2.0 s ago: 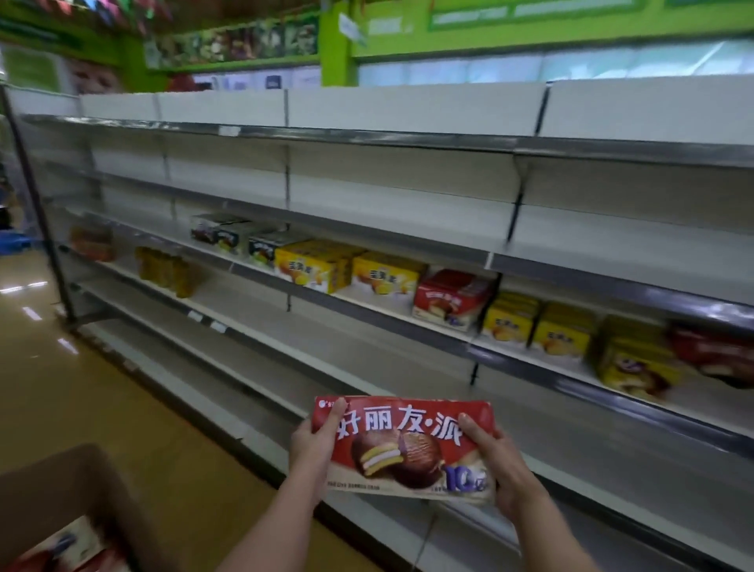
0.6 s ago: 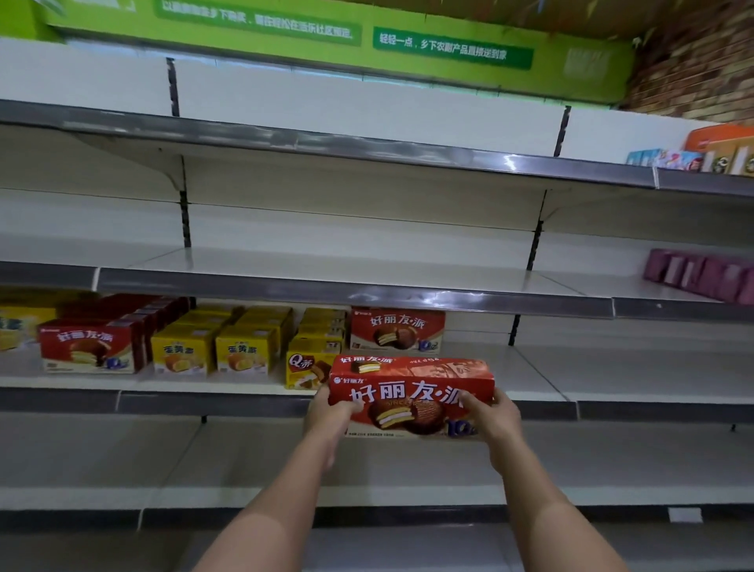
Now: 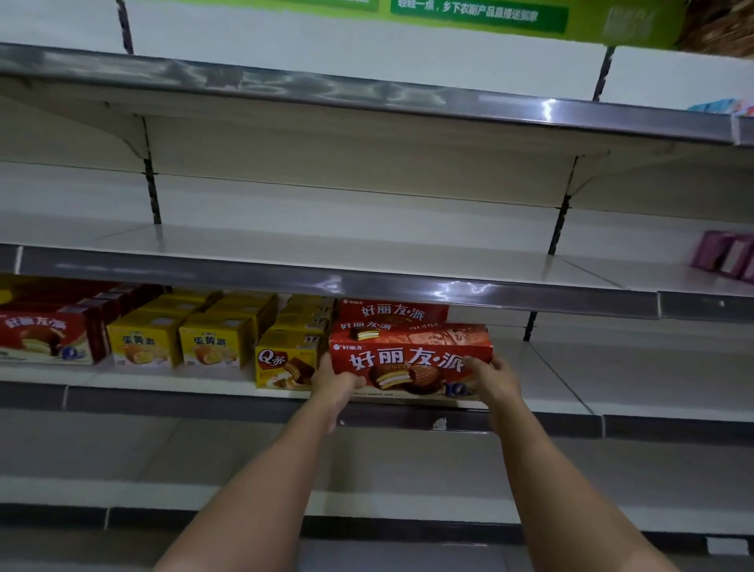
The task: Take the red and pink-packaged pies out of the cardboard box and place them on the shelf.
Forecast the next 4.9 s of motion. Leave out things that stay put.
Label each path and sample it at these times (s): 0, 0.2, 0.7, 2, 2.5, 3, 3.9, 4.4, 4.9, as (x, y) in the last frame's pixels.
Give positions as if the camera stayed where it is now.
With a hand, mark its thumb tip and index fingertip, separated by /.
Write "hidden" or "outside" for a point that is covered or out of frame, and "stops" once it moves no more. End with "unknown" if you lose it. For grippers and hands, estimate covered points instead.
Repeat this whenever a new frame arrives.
red chocolate pie box: (410, 364) (411, 368) (404, 350) (398, 329) (410, 330) (410, 330) hidden hidden hidden
left hand: (365, 382)/(348, 353) (371, 382)/(348, 352) (380, 363)/(350, 337) (375, 322)/(352, 326) (368, 345)/(360, 349) (173, 491)/(171, 511) unknown
right hand: (465, 360)/(471, 355) (462, 365)/(467, 359) (447, 349)/(449, 342) (425, 325)/(428, 327) (432, 349)/(428, 347) (320, 438)/(323, 429) unknown

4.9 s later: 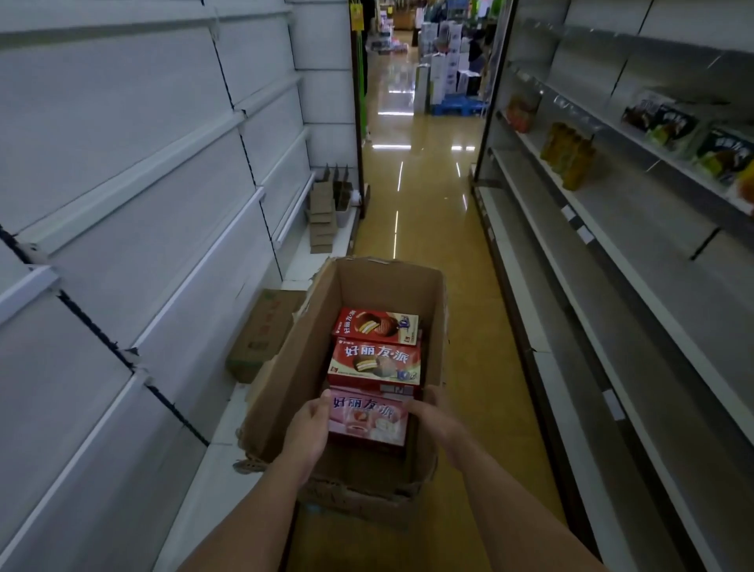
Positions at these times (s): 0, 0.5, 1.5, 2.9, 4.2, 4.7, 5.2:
pink strawberry pie box: (366, 416) (366, 416) (362, 424) (399, 365) outside hidden hidden
left hand: (326, 387)/(337, 405) (322, 382)/(325, 393) (331, 410)/(328, 419) (361, 325)/(348, 340) outside unknown
right hand: (403, 404)/(412, 392) (377, 391)/(389, 383) (382, 414)/(393, 413) (454, 330)/(456, 346) unknown

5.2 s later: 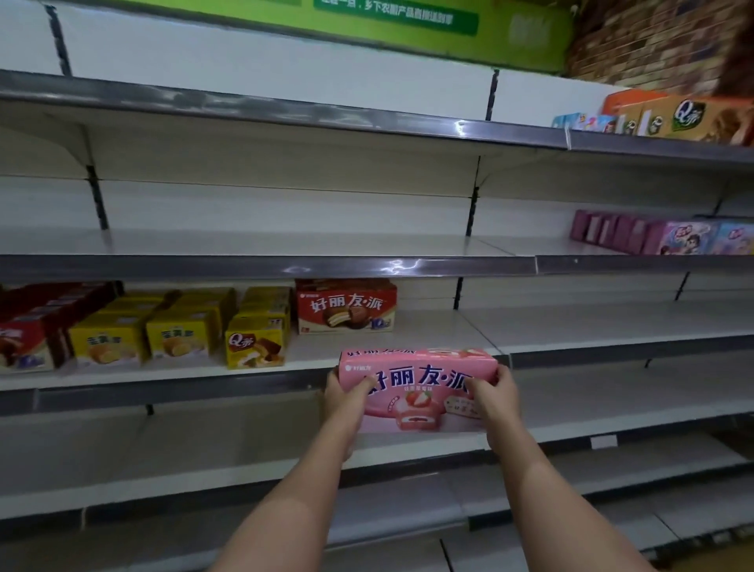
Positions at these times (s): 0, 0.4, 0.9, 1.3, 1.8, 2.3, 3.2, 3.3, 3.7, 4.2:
pink strawberry pie box: (417, 392) (443, 359) (481, 325) (486, 325) (472, 320) (452, 303) (449, 299) (454, 298) (464, 296) (464, 296)
left hand: (373, 375)/(354, 371) (407, 344)/(392, 333) (440, 325)/(428, 319) (452, 336)/(447, 320) (439, 331)/(430, 326) (430, 324)/(419, 309) (426, 309)/(416, 308) (425, 306)/(420, 312) (411, 326)/(404, 338) (335, 448)/(318, 473)
right hand: (464, 387)/(474, 372) (483, 355)/(497, 350) (513, 324)/(513, 316) (510, 325)/(508, 316) (492, 325)/(498, 320) (463, 313)/(465, 310) (466, 311)/(467, 306) (469, 312)/(468, 309) (461, 326)/(458, 318) (408, 402)/(395, 388)

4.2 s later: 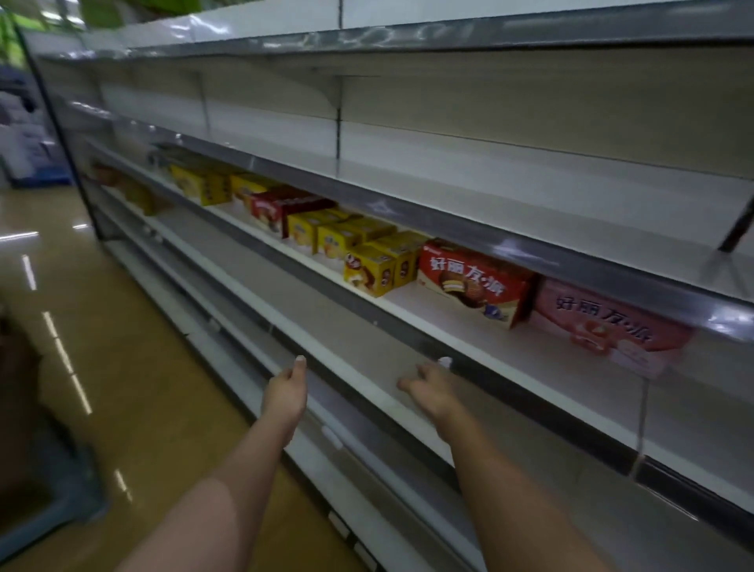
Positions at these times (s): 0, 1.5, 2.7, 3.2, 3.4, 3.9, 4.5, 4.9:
left hand: (299, 355)/(297, 371) outside outside outside outside outside outside outside
right hand: (398, 378)/(416, 366) outside outside outside outside outside outside outside

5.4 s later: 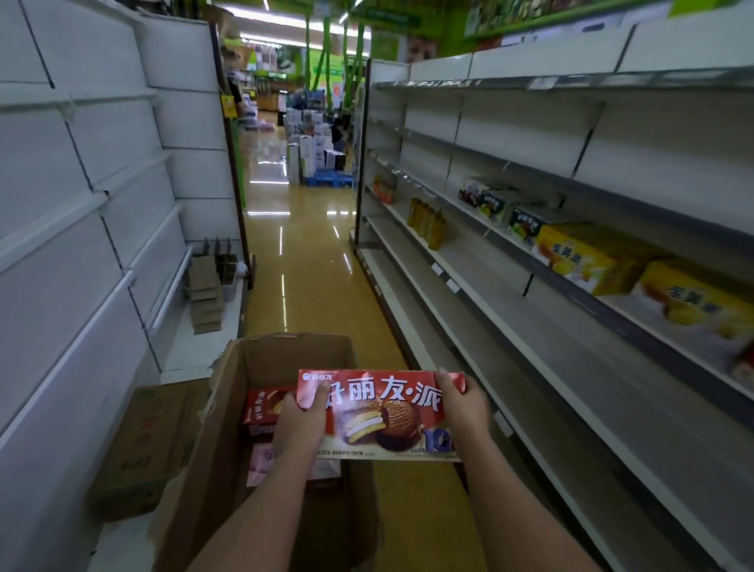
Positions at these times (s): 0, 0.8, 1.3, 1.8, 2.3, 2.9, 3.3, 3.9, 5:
red chocolate pie box: (379, 414) outside outside hidden hidden hidden hidden hidden hidden
left hand: (321, 377)/(305, 393) (598, 477)/(571, 472) outside unknown
right hand: (437, 371)/(441, 385) outside unknown

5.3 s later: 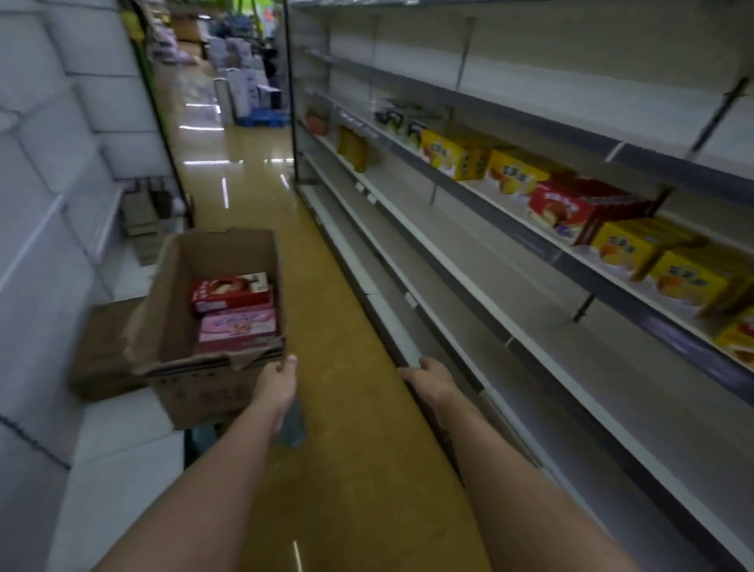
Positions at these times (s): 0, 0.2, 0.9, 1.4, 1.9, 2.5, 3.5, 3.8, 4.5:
pink strawberry pie box: (238, 327) (238, 327) (238, 327) (238, 327) (238, 327) (237, 326) (235, 278) (264, 260) (345, 257)
left hand: (289, 354)/(284, 367) (240, 353)/(236, 367) (185, 297)/(190, 314) (184, 301)/(186, 314) (197, 316)/(205, 324) (210, 330)/(206, 338) (201, 266)/(199, 300) (228, 248)/(233, 263) (315, 226)/(316, 242)
right hand: (398, 367)/(423, 358) (340, 358)/(367, 349) (258, 277)/(270, 274) (240, 282)/(250, 281) (245, 298)/(255, 298) (255, 318)/(260, 320) (262, 246)/(270, 253) (301, 221)/(300, 239) (398, 228)/(393, 250)

